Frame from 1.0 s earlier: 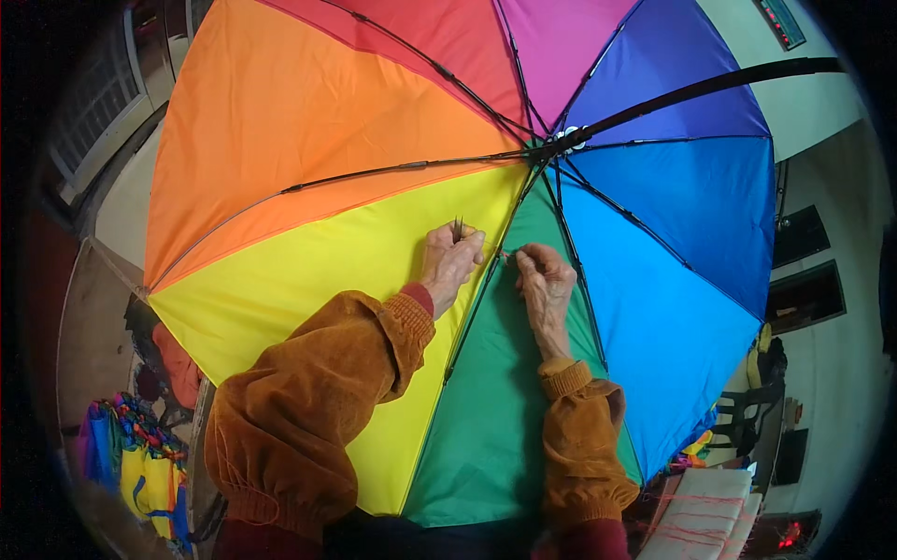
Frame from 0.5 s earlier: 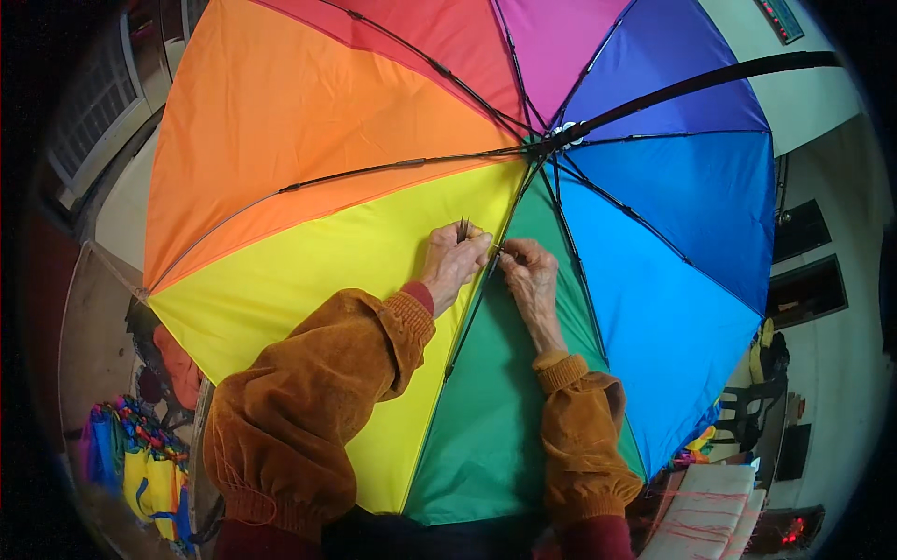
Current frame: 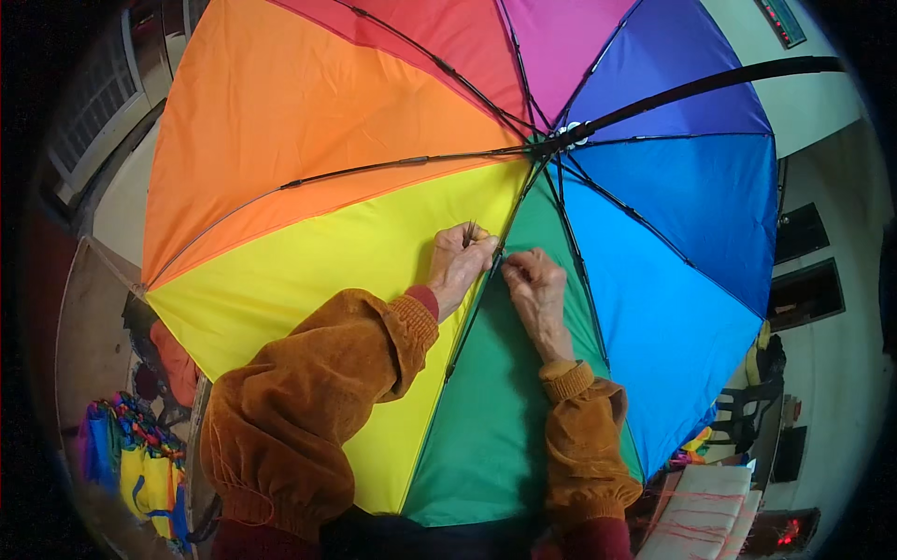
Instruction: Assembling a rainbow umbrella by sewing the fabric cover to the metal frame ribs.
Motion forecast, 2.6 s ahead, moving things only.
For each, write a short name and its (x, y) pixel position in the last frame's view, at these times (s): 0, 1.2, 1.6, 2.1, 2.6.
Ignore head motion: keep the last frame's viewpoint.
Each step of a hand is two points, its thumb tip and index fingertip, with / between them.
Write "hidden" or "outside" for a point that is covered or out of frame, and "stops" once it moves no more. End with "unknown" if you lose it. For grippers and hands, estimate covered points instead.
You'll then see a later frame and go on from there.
needle with pink thread: (502, 256) (496, 246) (540, 253) (546, 266) (494, 256)
left hand: (497, 237)/(486, 246) (485, 238)/(477, 245) (480, 231)/(469, 243) (490, 259)/(479, 254) (478, 243)/(478, 252)
right hand: (510, 266)/(511, 263) (507, 257)/(510, 254) (551, 261)/(554, 256) (566, 259)/(561, 266) (509, 276)/(510, 276)

